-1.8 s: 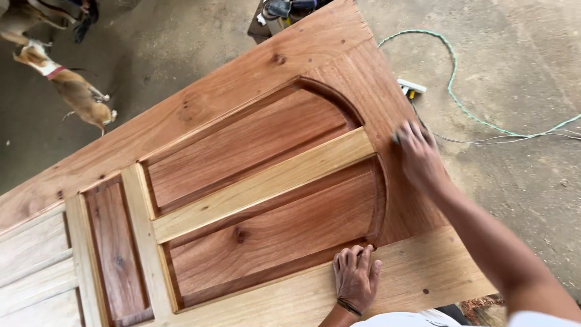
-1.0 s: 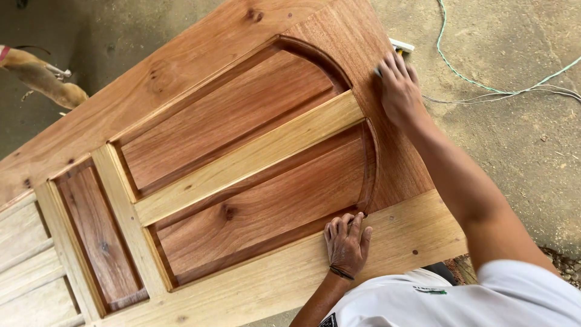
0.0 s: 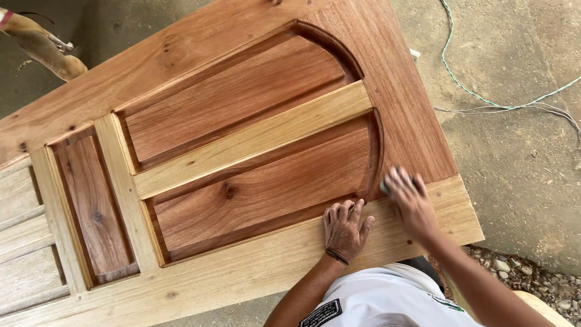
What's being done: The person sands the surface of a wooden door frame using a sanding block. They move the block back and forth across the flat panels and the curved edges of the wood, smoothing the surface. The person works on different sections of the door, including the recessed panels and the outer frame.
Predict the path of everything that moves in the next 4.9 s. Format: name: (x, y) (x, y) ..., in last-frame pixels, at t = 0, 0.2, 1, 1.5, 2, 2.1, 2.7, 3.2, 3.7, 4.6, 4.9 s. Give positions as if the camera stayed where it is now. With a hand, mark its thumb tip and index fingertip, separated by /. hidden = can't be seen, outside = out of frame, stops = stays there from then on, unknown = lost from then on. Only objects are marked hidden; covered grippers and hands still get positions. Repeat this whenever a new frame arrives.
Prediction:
small dark sanding block: (387, 186) (382, 175) (369, 209) (376, 194) (407, 195) (401, 165) (412, 157) (377, 186) (380, 165) (381, 139) (381, 157)
left hand: (372, 219)/(362, 202) (370, 219)/(362, 202) (359, 218)/(358, 212) (369, 219)/(363, 200) (372, 223)/(368, 205) (372, 225)/(367, 207) (374, 226)/(364, 205) (371, 226)/(360, 209) (369, 226)/(359, 208) (358, 224)/(354, 211) (360, 222)/(355, 212)
right hand: (389, 198)/(383, 180) (386, 185)/(380, 170) (376, 220)/(367, 204) (381, 205)/(376, 190) (408, 203)/(405, 187) (408, 173)/(401, 158) (417, 168)/(410, 154) (389, 196)/(375, 184) (393, 168)/(375, 162) (381, 146)/(375, 136) (389, 167)/(377, 162)

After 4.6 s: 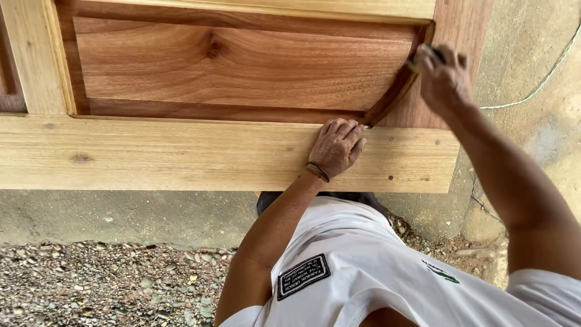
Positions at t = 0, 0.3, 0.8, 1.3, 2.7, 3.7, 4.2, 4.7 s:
small dark sanding block: (425, 58) (415, 78) (390, 111) (395, 107) (235, 128) (94, 138) (79, 124) (74, 132)
left hand: (364, 140)/(364, 126) (362, 140)/(362, 127) (362, 138)/(361, 130) (357, 136)/(357, 131) (204, 132)/(197, 123) (77, 179)/(64, 191) (80, 180)/(63, 194) (70, 187)/(57, 199)
right hand: (420, 66)/(420, 52) (415, 93)/(408, 83) (397, 119)/(391, 109) (400, 111)/(395, 103) (246, 135)/(238, 132) (106, 141)/(92, 139) (91, 128)/(74, 123) (84, 136)/(61, 131)

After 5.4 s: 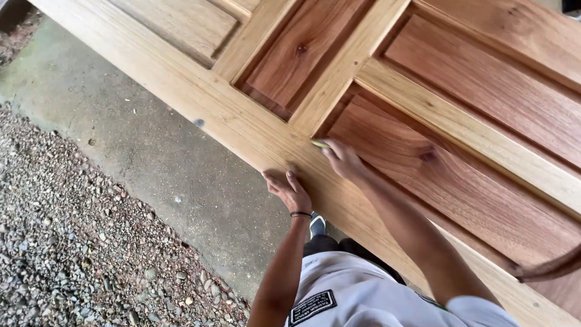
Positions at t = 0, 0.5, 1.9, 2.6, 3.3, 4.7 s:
small dark sanding block: (321, 144) (436, 229) (360, 186) (436, 229) (447, 223) (372, 177)
right hand: (324, 148)/(318, 141) (438, 236)/(432, 223) (365, 193)/(358, 184) (439, 236)/(435, 228) (456, 228)/(452, 225) (375, 182)/(378, 180)

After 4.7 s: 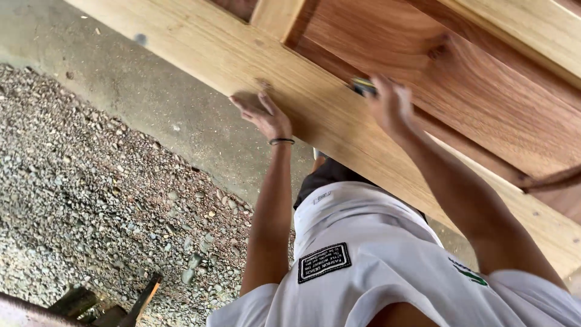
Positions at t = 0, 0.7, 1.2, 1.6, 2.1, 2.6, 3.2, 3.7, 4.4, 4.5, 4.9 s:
small dark sanding block: (365, 87) (375, 92) (294, 40) (292, 35) (292, 38) (295, 37) (307, 51) (469, 150) (494, 163) (469, 148) (501, 168)
left hand: (263, 93)/(232, 98) (261, 95)/(229, 99) (255, 96)/(223, 101) (256, 96)/(225, 99) (256, 97)/(225, 100) (256, 97)/(226, 101) (254, 97)/(224, 100) (254, 94)/(226, 100) (272, 103)/(238, 97) (310, 100)/(291, 87) (412, 139)/(412, 125)
right hand: (368, 94)/(371, 90) (374, 101)/(379, 90) (293, 48)/(299, 38) (289, 42)/(294, 33) (288, 42)/(291, 38) (291, 42)/(296, 38) (305, 59)/(306, 54) (458, 153)/(458, 149) (482, 167)/(484, 160) (459, 150)/(459, 146) (495, 175)/(493, 172)

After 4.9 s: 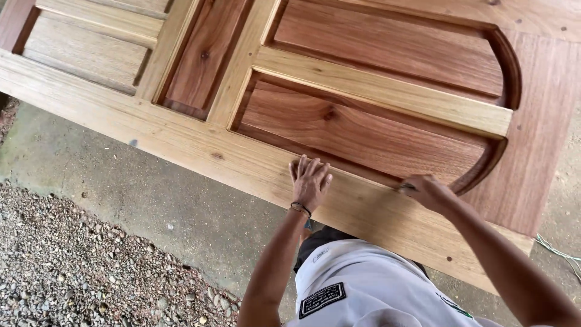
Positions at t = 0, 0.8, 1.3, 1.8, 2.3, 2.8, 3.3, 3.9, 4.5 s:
small dark sanding block: (408, 186) (343, 169) (319, 155) (324, 157) (420, 193) (412, 189) (428, 198) (428, 193) (389, 191)
left hand: (330, 175)/(329, 166) (341, 164)/(342, 163) (322, 163)/(323, 156) (324, 162)/(320, 159) (419, 196)/(418, 194) (406, 198)/(407, 192) (422, 203)/(424, 200) (428, 187)/(424, 191) (381, 192)/(387, 192)
right hand: (405, 192)/(405, 191) (351, 165)/(356, 153) (418, 216)/(430, 206) (416, 208)/(429, 203) (420, 208)/(435, 205) (417, 211)/(435, 207) (417, 210)/(434, 206) (421, 211)/(436, 206) (415, 214)/(432, 208)

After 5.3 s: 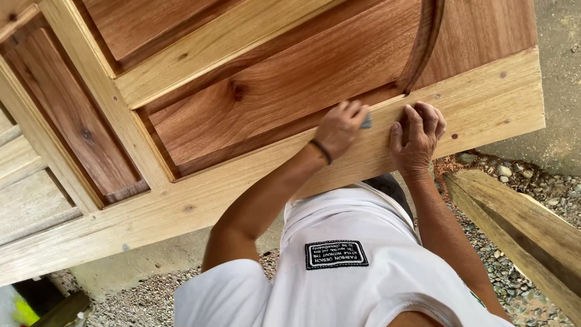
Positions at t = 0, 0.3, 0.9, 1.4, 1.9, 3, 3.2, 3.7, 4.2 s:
small dark sanding block: (365, 121) (406, 110) (364, 119) (194, 175) (196, 173) (194, 171) (228, 161) (186, 164) (257, 175)
left hand: (359, 124)/(363, 114) (396, 108)/(405, 95) (353, 122)/(361, 111) (184, 180)/(194, 169) (186, 179)/(195, 171) (185, 177)/(193, 172) (222, 164)/(230, 158) (189, 169)/(188, 163) (254, 176)/(253, 167)
right hand: (397, 123)/(407, 108) (396, 126)/(407, 110) (390, 128)/(392, 114) (382, 133)/(384, 118) (387, 132)/(387, 118) (393, 129)/(395, 118) (393, 129)/(395, 118) (388, 122)/(392, 108) (235, 178)/(248, 176)

